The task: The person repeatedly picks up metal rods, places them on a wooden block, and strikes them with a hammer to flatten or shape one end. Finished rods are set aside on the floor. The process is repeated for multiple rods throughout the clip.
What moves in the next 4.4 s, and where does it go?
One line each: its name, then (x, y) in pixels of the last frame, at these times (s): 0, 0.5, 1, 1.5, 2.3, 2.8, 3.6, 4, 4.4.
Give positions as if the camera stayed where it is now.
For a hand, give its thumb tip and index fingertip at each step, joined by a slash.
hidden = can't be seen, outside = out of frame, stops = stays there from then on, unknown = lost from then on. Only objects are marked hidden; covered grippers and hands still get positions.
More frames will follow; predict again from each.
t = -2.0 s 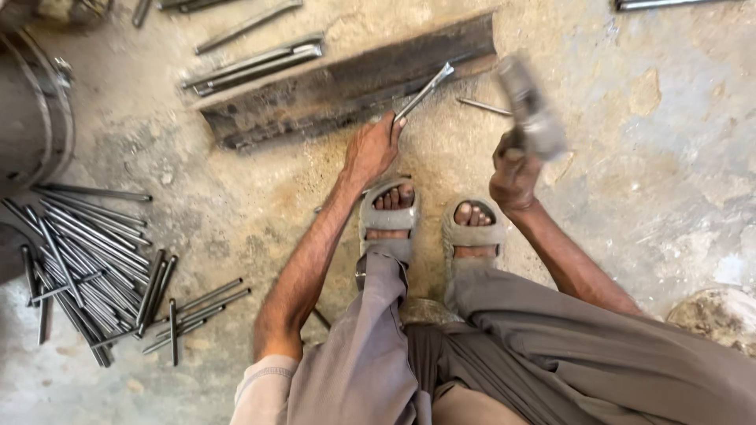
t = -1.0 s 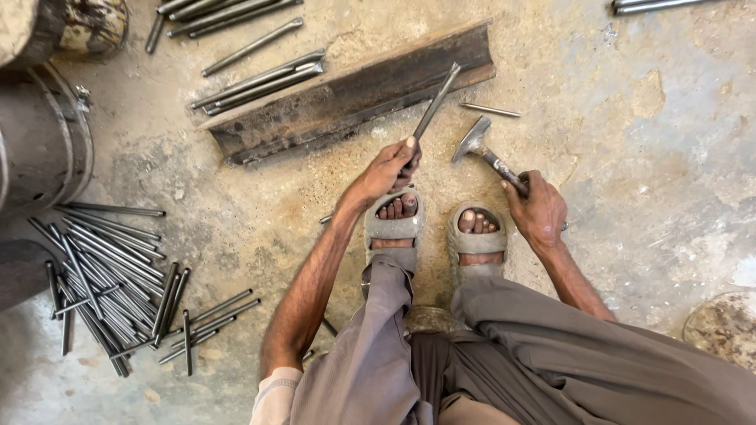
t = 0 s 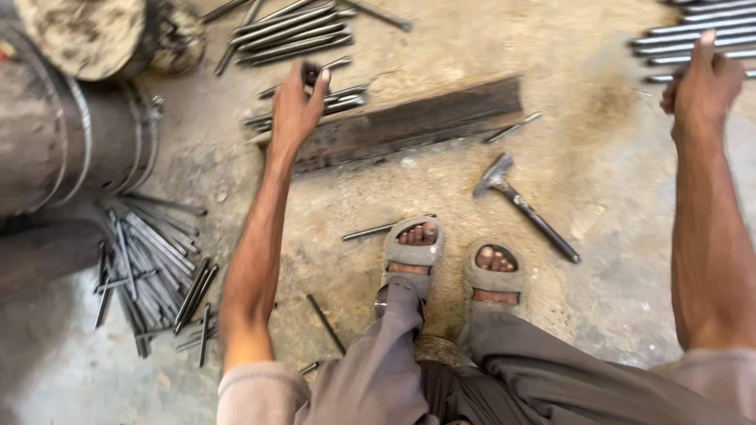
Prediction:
steel rod with flattened tip: (703, 76) (676, 85) stops
steel rod with flattened tip: (307, 76) (314, 78) (431, 129) (443, 124) (442, 123) (434, 125) stops
short pointed steel punch: (513, 128) (513, 128) (513, 128) (513, 128) (528, 112) (482, 93) (479, 98) stops
left hand: (328, 73)/(317, 78) (307, 94)/(295, 66) (410, 140)/(407, 127) (420, 134)/(429, 120) (427, 133)/(432, 118) (483, 104)/(483, 93) (479, 108)/(482, 96) stops
right hand: (704, 36)/(685, 67) (535, 228)/(551, 217) (533, 185)/(545, 180) (538, 127)/(542, 119) (532, 110)/(542, 109) (526, 119)/(538, 112) (515, 229)/(531, 216) stops

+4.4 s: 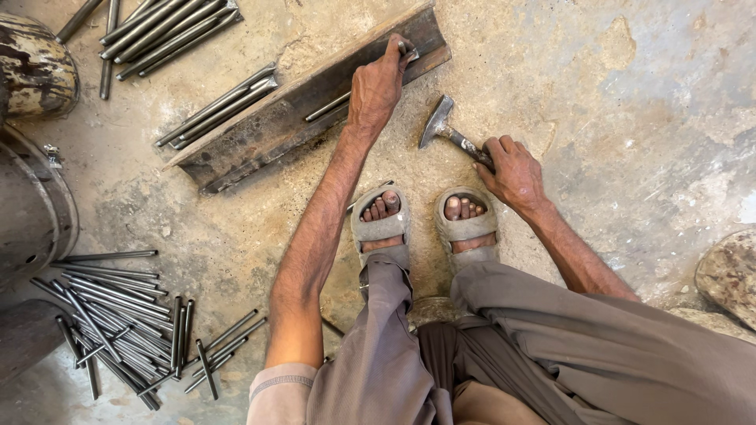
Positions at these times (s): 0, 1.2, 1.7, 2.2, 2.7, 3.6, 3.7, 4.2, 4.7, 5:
metal hammer with dark handle: (474, 151) (483, 76) (558, 64) (535, 74) (476, 81) (485, 133) (481, 130) (469, 112) (468, 90) (456, 98)
steel rod with flattened tip: (363, 87) (364, 86) (366, 84) (369, 85) (366, 85) (363, 90) (363, 88) (382, 111) (393, 103) (391, 106)
short pointed steel punch: (403, 46) (415, 45) (417, 45) (419, 48) (417, 49) (415, 114) stops
left hand: (406, 57)/(405, 43) (402, 52)/(413, 35) (402, 57)/(415, 36) (402, 55)/(415, 33) (404, 48)/(414, 36) (356, 100)/(338, 88) (357, 99)/(341, 87) (368, 131)/(361, 126) (379, 127)/(377, 124) (382, 125)/(376, 119)
right hand: (477, 168)/(488, 151) (501, 99)/(509, 106) (524, 100)/(528, 98) (517, 103)/(521, 91) (498, 105)/(511, 109) (493, 153)/(496, 171) (490, 151)/(493, 169) (479, 130)/(486, 140) (483, 116)/(489, 125) (472, 117)/(479, 124)

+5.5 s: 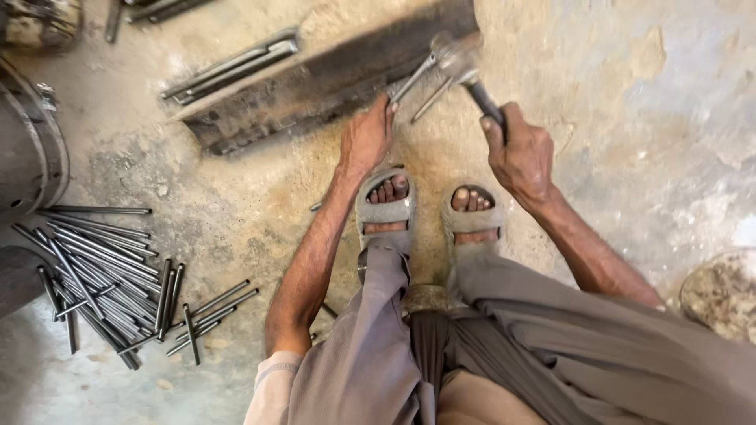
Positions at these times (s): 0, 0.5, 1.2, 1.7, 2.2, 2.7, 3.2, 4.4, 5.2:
metal hammer with dark handle: (480, 97) (529, 88) (485, 79) (529, 106) (513, 114) (497, 133) (496, 142) (508, 134) (508, 139)
steel rod with flattened tip: (404, 90) (406, 87) (409, 85) (411, 80) (416, 81) (434, 99) (554, 22) outside hidden
steel rod with flattened tip: hidden hidden hidden hidden hidden hidden hidden (375, 80) (387, 57)
left hand: (394, 107)/(389, 99) (395, 108)/(385, 94) (391, 106)/(383, 105) (394, 101)/(387, 104) (399, 109)/(401, 131) (406, 125)/(405, 156) (386, 106)/(392, 120) (385, 79)/(384, 62) (377, 64)/(392, 47)
right hand: (484, 118)/(494, 124) (527, 115)/(521, 132) (495, 107)/(499, 116) (502, 115)/(501, 119) (513, 134)/(513, 145) (484, 146)/(498, 128) outside/(556, 21) (507, 162)/(528, 153) (435, 108)/(438, 103)

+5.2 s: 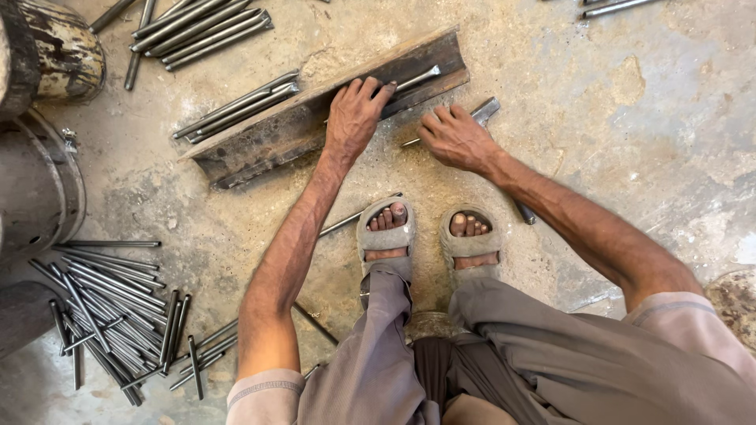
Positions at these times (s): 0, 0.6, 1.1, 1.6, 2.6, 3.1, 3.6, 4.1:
metal hammer with dark handle: (502, 163) (502, 163) (496, 154) (498, 158) (501, 140) (496, 139) stops
short pointed steel punch: (425, 137) (457, 81) (418, 56) (418, 62) (419, 67) (404, 65) (365, 83) (363, 77)
left hand: (375, 100)/(388, 84) (435, 105)/(430, 70) (428, 73)/(428, 58) (423, 75)/(423, 64) (416, 77)/(421, 64) (405, 78)/(405, 67) (364, 110)/(349, 88) (371, 107)/(353, 90)
right hand: (432, 138)/(434, 133) (461, 80)/(468, 75) (489, 152)/(508, 140) (496, 173)/(510, 164) (506, 159)/(514, 158) (502, 161)/(508, 162) stops

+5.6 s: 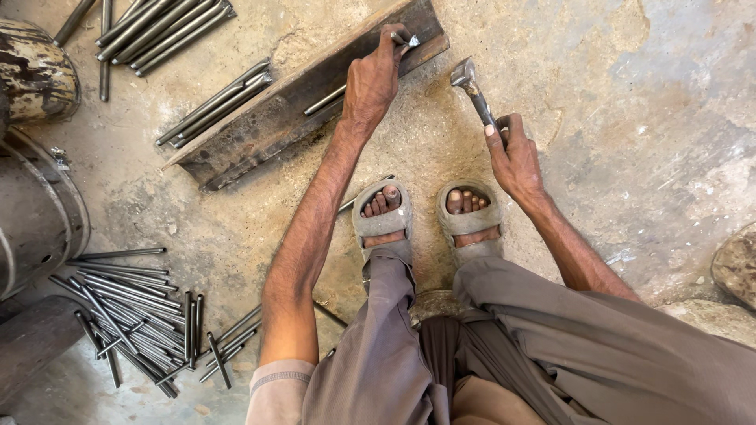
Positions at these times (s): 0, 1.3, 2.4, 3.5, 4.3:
metal hammer with dark handle: (483, 110) (482, 111) (510, 91) (514, 114) (505, 104)
short pointed steel punch: (399, 39) (398, 39) (416, 42) (395, 23) (409, 30)
right hand: (489, 129)/(499, 129) (489, 128)/(498, 129) (513, 121)/(503, 125) (521, 139)/(502, 153) (514, 128)/(501, 145)

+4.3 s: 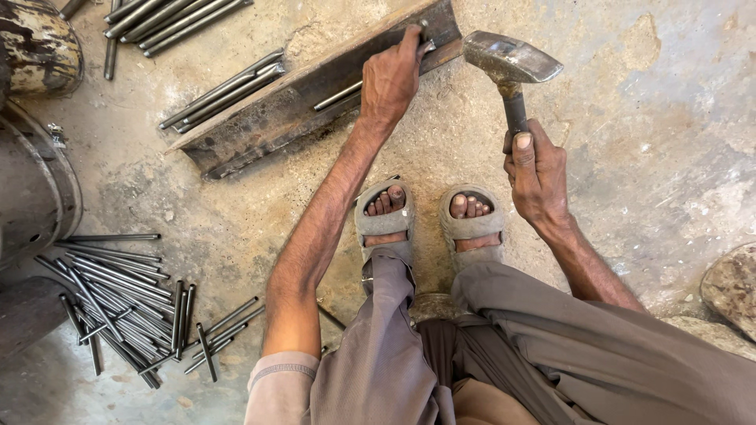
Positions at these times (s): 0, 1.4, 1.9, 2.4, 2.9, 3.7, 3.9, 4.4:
metal hammer with dark handle: (515, 112) (573, 36) outside (599, 14) (588, 3) (489, 8) (546, 9) (538, 130)
steel rod with flattened tip: (373, 78) (384, 74) (391, 71) (390, 71) (390, 71) (389, 65) (387, 70) (383, 74)
short pointed steel punch: (422, 32) (429, 15) (438, 2) (436, 13) (437, 11) (437, 19) (435, 22) (470, 129)
left hand: (421, 45)/(416, 30) (435, 24)/(425, 10) (439, 18)/(431, 6) (443, 24)/(433, 16) (442, 26)/(434, 16) (437, 18)/(432, 13) (438, 32)/(431, 29) (396, 87)/(381, 68)
right hand: (523, 137)/(507, 153) outside/(558, 18) (518, 2)/(535, 27) outside/(545, 19) outside/(551, 21) (512, 22)/(531, 54) (556, 19)/(542, 66) (546, 131)/(530, 158)

